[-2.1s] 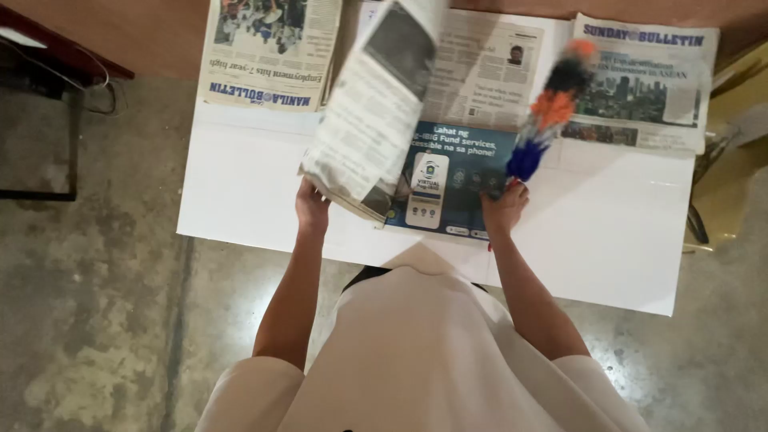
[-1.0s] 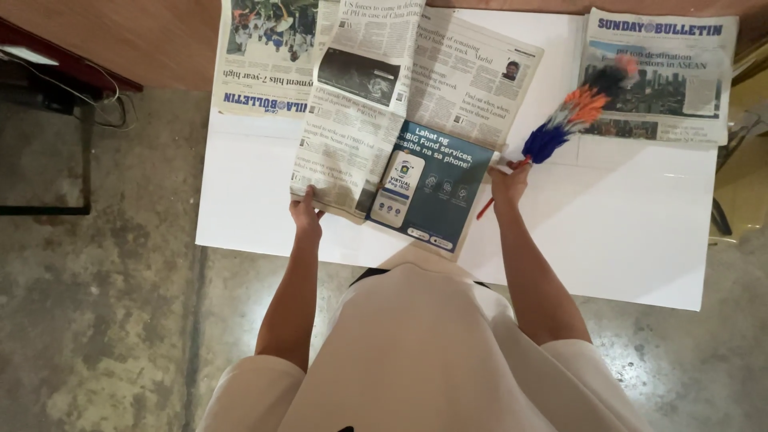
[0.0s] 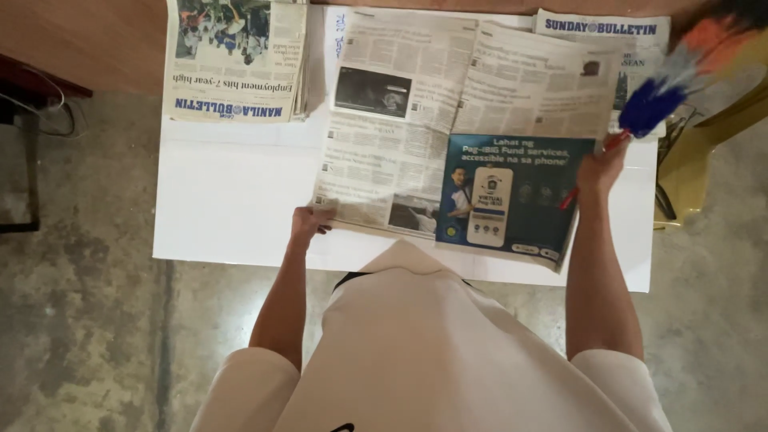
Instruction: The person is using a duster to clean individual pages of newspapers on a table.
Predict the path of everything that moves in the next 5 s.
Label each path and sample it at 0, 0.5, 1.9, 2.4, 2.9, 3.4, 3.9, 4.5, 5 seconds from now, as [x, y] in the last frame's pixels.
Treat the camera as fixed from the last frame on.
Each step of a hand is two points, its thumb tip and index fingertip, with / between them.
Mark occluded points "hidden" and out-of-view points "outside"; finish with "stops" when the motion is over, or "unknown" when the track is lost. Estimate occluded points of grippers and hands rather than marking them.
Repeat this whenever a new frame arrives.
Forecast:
multicolored feather duster: [672, 84] [584, 87] [454, 72] [481, 70] [405, 177] [402, 193] [420, 97] [458, 68] [431, 108]
left hand: [333, 212]/[328, 215] [356, 183]/[348, 166] [379, 219]/[364, 181] [374, 219]/[361, 182] [348, 212]/[333, 187] [318, 222]/[317, 197] [327, 225]/[295, 196] [371, 205]/[360, 171] [382, 193]/[372, 164]
right hand: [592, 156]/[627, 127] [552, 155]/[542, 162] [493, 134]/[493, 134] [503, 146]/[508, 155] [478, 190]/[489, 190] [472, 182]/[481, 183] [484, 149]/[487, 156] [501, 139]/[497, 132] [497, 162]/[494, 158]

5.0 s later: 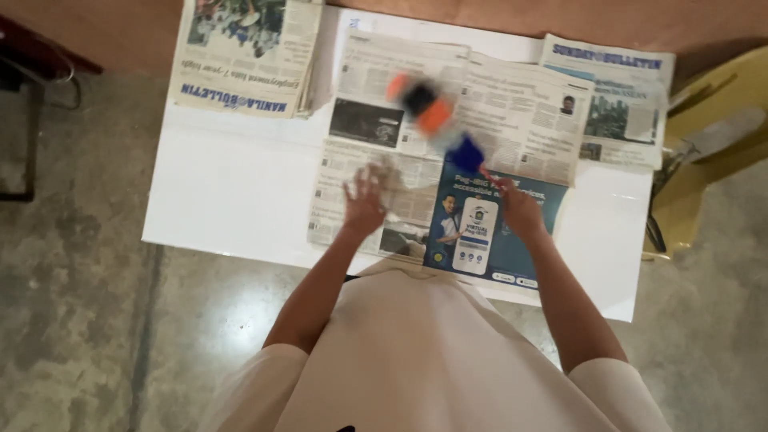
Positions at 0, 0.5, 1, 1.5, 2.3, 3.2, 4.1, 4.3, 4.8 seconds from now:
multicolored feather duster: [445, 131] [540, 147] [559, 165] [530, 192] [569, 175] [629, 159] [647, 179] [647, 163] [502, 111]
open newspaper: [443, 160] [443, 160] [443, 160] [443, 160] [443, 160] [443, 160] [466, 159] [470, 162] [443, 159]
left hand: [386, 207]/[379, 177] [407, 225]/[413, 183] [407, 228]/[408, 186] [406, 223]/[406, 186] [403, 221]/[406, 184] [497, 290]/[510, 274] [508, 247]/[506, 243] [470, 209]/[468, 208] [341, 223]/[343, 221]
right hand: [504, 193]/[501, 188] [560, 235]/[563, 216] [530, 247]/[535, 234] [515, 278]/[521, 263] [557, 262]/[554, 257] [598, 236]/[590, 236] [603, 254]/[593, 253] [600, 242]/[589, 242] [518, 198]/[513, 198]

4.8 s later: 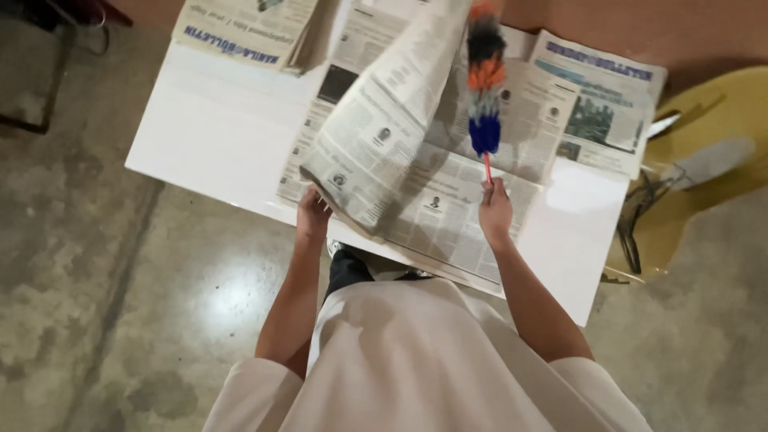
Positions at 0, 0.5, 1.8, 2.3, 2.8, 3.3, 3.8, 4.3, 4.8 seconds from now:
multicolored feather duster: [485, 98] [425, 91] [479, 83] [442, 85] [421, 63] [362, 105] [391, 61] [378, 115] [436, 127]
open newspaper: [420, 138] [409, 133] [402, 146] [395, 124] stops
left hand: [315, 189]/[317, 188] [268, 170]/[280, 170] [275, 179]/[271, 175] [286, 154]/[298, 132] [318, 177]/[316, 144] [279, 179]/[266, 155] [279, 178]/[264, 156] [314, 174]/[325, 151] [378, 203]/[394, 164]
right hand: [490, 188]/[485, 188] [440, 170]/[442, 170] [477, 155]/[477, 157] [475, 166]/[479, 153] [459, 134]/[457, 130] [414, 177]/[414, 163] [424, 135]/[426, 130] [440, 174]/[438, 163] [479, 204]/[478, 199]

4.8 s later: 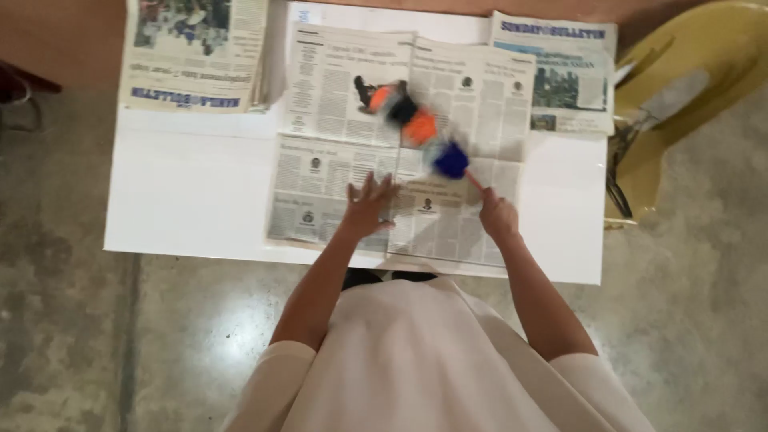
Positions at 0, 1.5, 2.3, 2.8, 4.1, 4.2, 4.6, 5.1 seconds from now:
multicolored feather duster: [430, 137] [495, 191] [523, 165] [449, 124] [566, 144] [562, 154] [561, 144] [397, 76]
open newspaper: [400, 149] [400, 149] [400, 149] [400, 149] [393, 145] [391, 143] [385, 139] [393, 138]
left hand: [393, 226]/[401, 186] [377, 228]/[378, 179] [380, 224]/[371, 173] [385, 230]/[376, 180] [455, 260]/[452, 256] [456, 255]/[452, 251] [433, 201]/[433, 197] [310, 208]/[303, 213]
right hand: [490, 203]/[487, 197] [481, 276]/[485, 250] [519, 253]/[522, 228] [509, 193]/[498, 168] [546, 230]/[539, 226] [543, 238]/[536, 234] [527, 228]/[521, 225] [422, 166]/[421, 161]

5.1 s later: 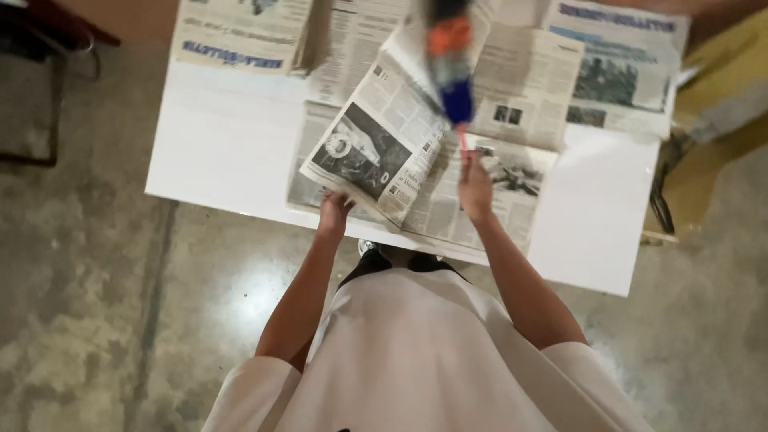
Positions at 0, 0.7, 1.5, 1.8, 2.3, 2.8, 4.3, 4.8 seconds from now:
multicolored feather duster: [452, 66] [450, 84] [472, 46] [497, 53] [424, 93] [380, 203] [481, 43] [555, 94]
left hand: [343, 190]/[335, 193] [316, 193]/[305, 178] [349, 203]/[338, 178] [350, 207]/[335, 175] [326, 204]/[324, 169] [309, 200]/[297, 179] [359, 219]/[338, 180] [402, 203]/[392, 164]
right hand: [463, 161]/[462, 156] [467, 162]/[469, 155] [505, 129]/[502, 123] [521, 131]/[519, 129] [482, 158]/[478, 158] [455, 207]/[457, 204] [498, 115]/[497, 118] [543, 192]/[551, 157]

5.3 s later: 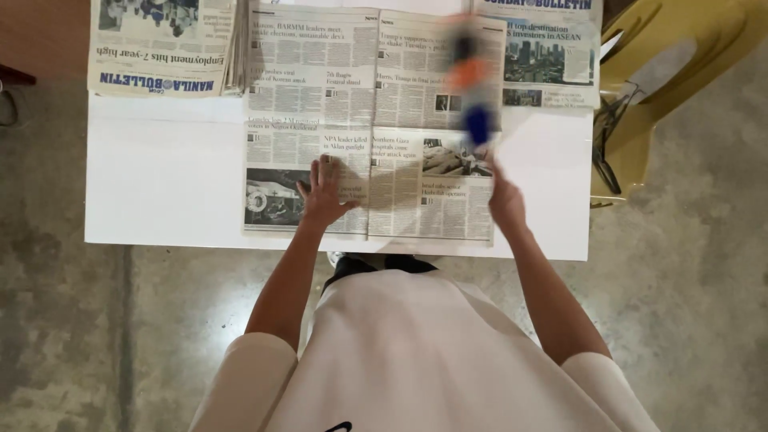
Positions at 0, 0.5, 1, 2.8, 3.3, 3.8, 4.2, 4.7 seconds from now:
multicolored feather duster: [473, 96] [403, 147] [473, 169] [529, 100] [531, 103] [554, 85] [464, 89] [395, 98]
open newspaper: [372, 126] [372, 126] [372, 126] [372, 126] [372, 126] [382, 116] [384, 119] [355, 120]
left hand: [357, 205]/[337, 161] [354, 200]/[333, 158] [353, 199]/[335, 155] [426, 212]/[440, 202] [445, 217]/[446, 211] [385, 171]/[381, 170] [318, 194]/[317, 185] [292, 181]/[291, 175]
right hand: [494, 192]/[486, 160] [469, 211]/[449, 187] [484, 257]/[482, 249] [525, 181]/[516, 185] [530, 181]/[520, 185] [531, 175]/[525, 175] [478, 173]/[482, 170] [410, 175]/[408, 177]

